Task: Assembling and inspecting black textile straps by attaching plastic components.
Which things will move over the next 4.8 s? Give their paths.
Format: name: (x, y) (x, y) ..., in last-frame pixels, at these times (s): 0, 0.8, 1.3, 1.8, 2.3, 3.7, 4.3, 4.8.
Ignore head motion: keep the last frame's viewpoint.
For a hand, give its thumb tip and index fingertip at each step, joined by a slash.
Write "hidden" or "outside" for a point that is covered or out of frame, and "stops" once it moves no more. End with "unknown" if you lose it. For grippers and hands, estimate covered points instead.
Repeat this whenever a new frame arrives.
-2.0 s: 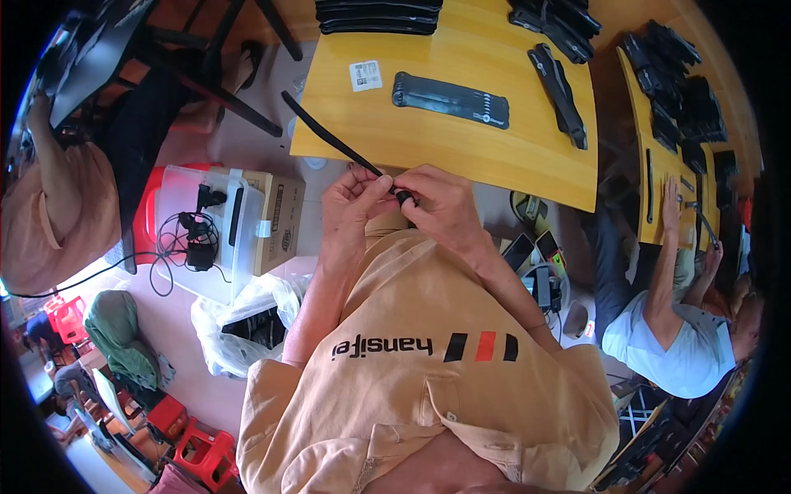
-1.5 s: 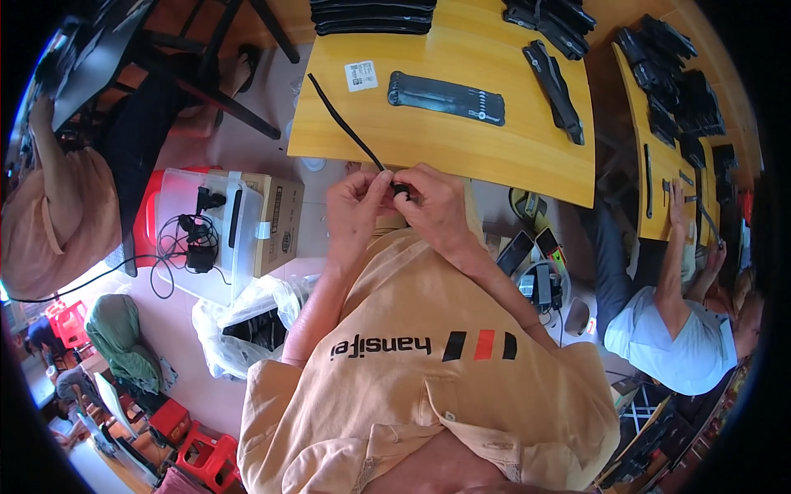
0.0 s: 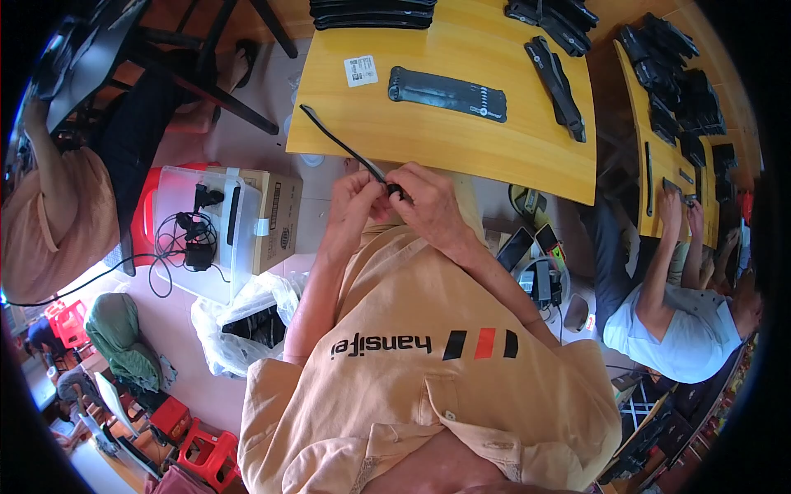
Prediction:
black strap bunch: (345, 146) (348, 134) (338, 120) (341, 128) (361, 133) (363, 128) (360, 123) (385, 137)
left hand: (381, 181)/(388, 194) (379, 173)/(382, 188) (381, 164)/(379, 185) (369, 163)/(368, 189) (387, 174)/(381, 201) (379, 167)/(374, 194) (384, 176)/(379, 203) (380, 182)/(370, 210)
right hand: (396, 194)/(395, 181) (394, 181)/(392, 169) (391, 177)/(386, 168) (399, 174)/(393, 168) (410, 188)/(394, 189) (397, 180)/(391, 196) (399, 192)/(393, 201) (400, 201)/(402, 217)

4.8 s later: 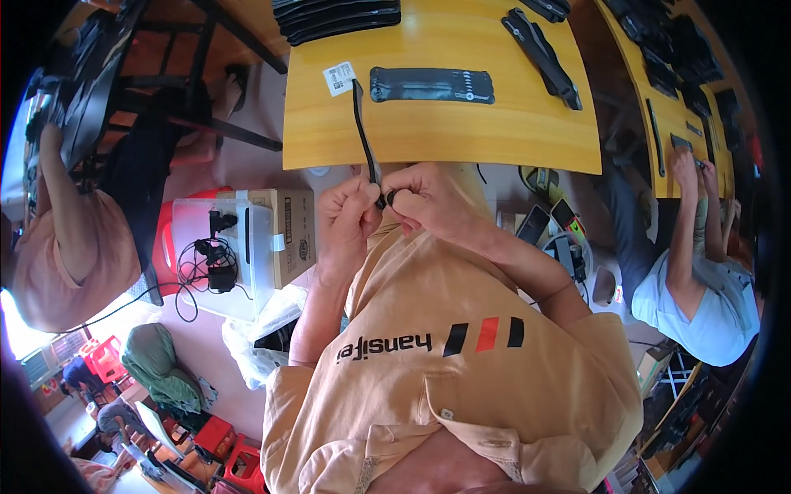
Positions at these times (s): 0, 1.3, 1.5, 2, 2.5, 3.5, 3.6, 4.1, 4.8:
black strap bunch: (366, 142) (364, 152) (352, 151) (362, 175) (354, 166) (258, 134) (284, 123) (310, 112) (310, 112)
black strap with white logo: hidden hidden hidden hidden hidden (561, 166) (552, 163) (543, 169) (446, 163)
left hand: (368, 187)/(363, 215) (350, 201)/(343, 233) (354, 190)/(358, 223) (353, 185)/(357, 218) (348, 185)/(354, 217) (234, 185)/(249, 195) (268, 170)/(285, 179) (310, 174)/(334, 182) (396, 175)/(399, 175)
right hand: (390, 202)/(396, 217) (379, 215)/(381, 234) (382, 199)/(382, 220) (380, 167)/(388, 208) (372, 202)/(375, 218) (614, 172)/(608, 191) (596, 184)/(583, 183) (600, 185)/(585, 160) (512, 156)/(503, 145)

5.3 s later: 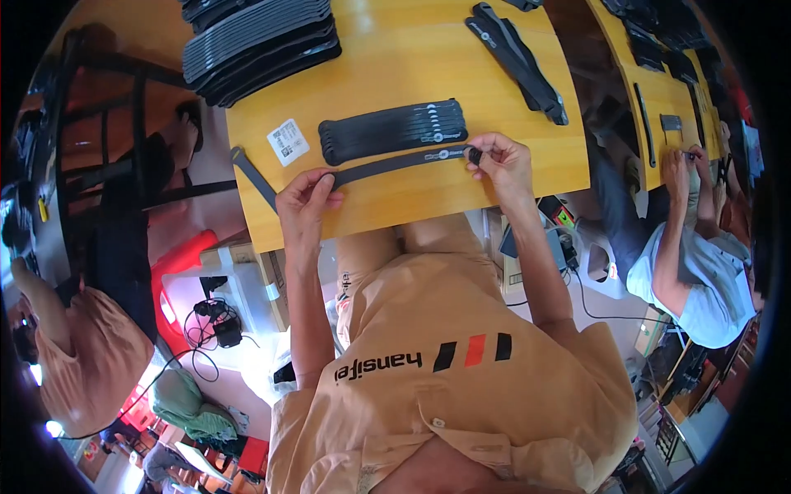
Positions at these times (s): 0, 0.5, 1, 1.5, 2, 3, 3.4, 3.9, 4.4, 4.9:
black strap with white logo: (398, 163) (392, 154) (396, 152) (398, 152) (397, 151) (397, 150) (396, 144) (395, 146) (389, 143) hidden
left hand: (330, 177)/(332, 172) (326, 164)/(324, 162) (328, 162)/(324, 163) (327, 162)/(323, 163) (328, 161)/(324, 164) (328, 158)/(325, 162) (325, 154)/(319, 156) (422, 180)/(409, 136) (408, 179)/(381, 134) (374, 166)/(322, 130)
right hand: (471, 151)/(469, 146) (472, 150)/(464, 139) (473, 146)/(465, 135) (470, 147)/(464, 136) (471, 146)/(465, 135) (467, 142)/(463, 135) (469, 137)/(465, 133) (462, 162)/(450, 134) (458, 159)/(450, 131) (441, 134)/(447, 96)

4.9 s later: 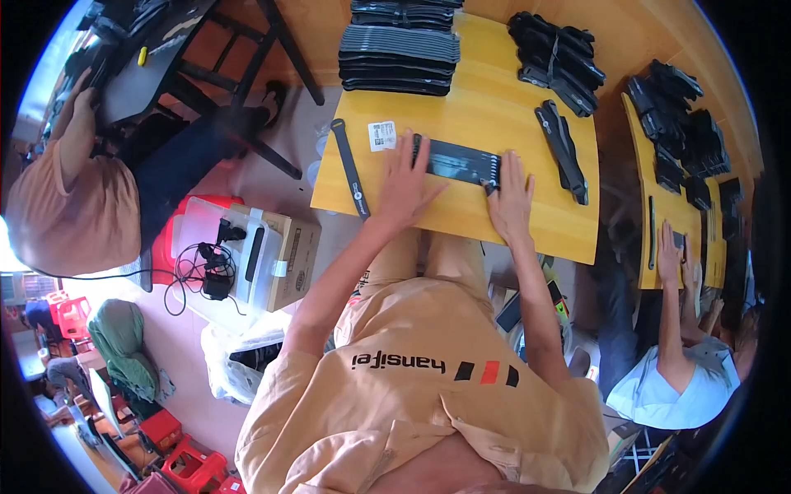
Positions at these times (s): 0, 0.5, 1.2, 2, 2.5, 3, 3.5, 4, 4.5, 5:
black strap bunch: (350, 168) (335, 167) (374, 186) (368, 199) (370, 196) (373, 199) (358, 206) (368, 195) (350, 213) (351, 214)
left hand: (439, 184)/(417, 138) (350, 206)/(332, 194) (376, 212)/(379, 208) (384, 236)/(385, 230) (385, 236)/(386, 229) (384, 238)/(388, 235) (392, 238)/(393, 240) (392, 236)/(393, 239) (391, 238)/(390, 242) (391, 232)/(390, 246)
right hand: (494, 184)/(508, 156) (497, 212)/(490, 193) (405, 238)/(397, 225) (405, 240)/(395, 228) (408, 241)/(397, 229) (410, 245)/(398, 233) (407, 244)/(399, 229) (411, 247)/(403, 228) (402, 247)/(402, 233) (405, 243)/(401, 233)

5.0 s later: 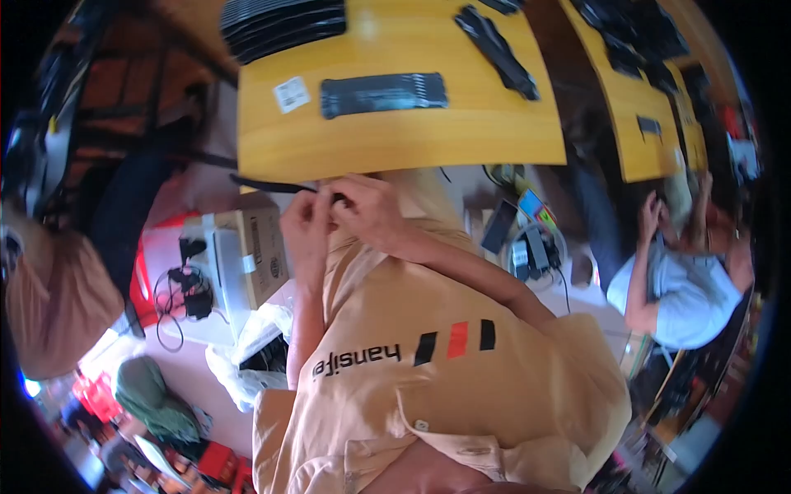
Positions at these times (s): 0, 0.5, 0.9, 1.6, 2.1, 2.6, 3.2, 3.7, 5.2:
black strap bunch: (279, 186) (277, 183) (271, 191) (296, 202) (294, 198) (307, 184) (311, 199) (319, 167) (398, 150)
left hand: (325, 190)/(330, 205) (315, 192)/(321, 208) (294, 209)/(299, 229) (292, 268)/(290, 285) (294, 252)/(313, 251) (311, 227)/(316, 261) (316, 230)/(320, 269) (335, 204)/(342, 240) (198, 228)/(199, 261)
right hand: (343, 196)/(334, 187) (333, 201)/(329, 192) (325, 219)/(319, 212) (327, 282)/(328, 290) (319, 260)/(314, 268) (339, 240)/(328, 250) (355, 216)/(357, 236) (348, 215)/(353, 218) (484, 120)/(469, 135)

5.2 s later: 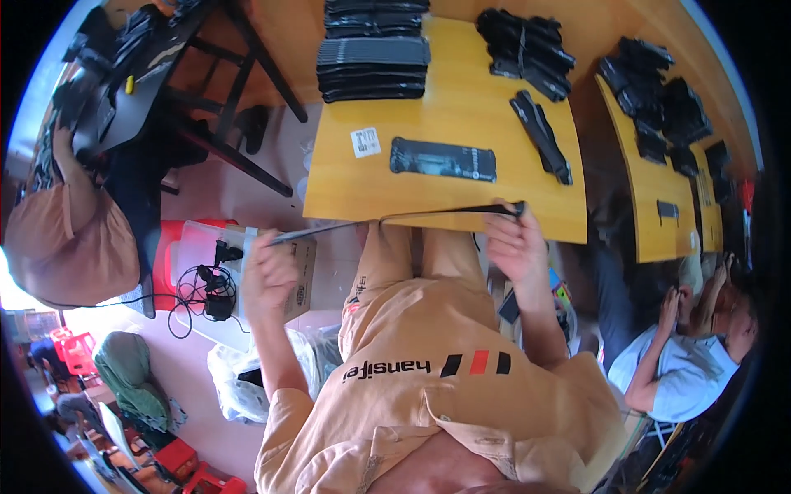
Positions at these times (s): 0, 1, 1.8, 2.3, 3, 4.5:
black strap bunch: (451, 210) (341, 145) (350, 146) stops
black strap with white logo: (321, 228) (236, 255) (343, 215) (408, 224) (445, 183) (445, 180)
left hand: (259, 233)/(252, 262) (203, 276)/(219, 294) (368, 283)/(376, 281) (374, 210)/(384, 202) (392, 174)/(391, 170) (388, 169)/(385, 168)
right hand: (525, 196)/(512, 207) (357, 188)/(362, 180) (351, 235)/(340, 250) (460, 243)/(445, 248) (498, 195)/(493, 190) (498, 194)/(496, 185)

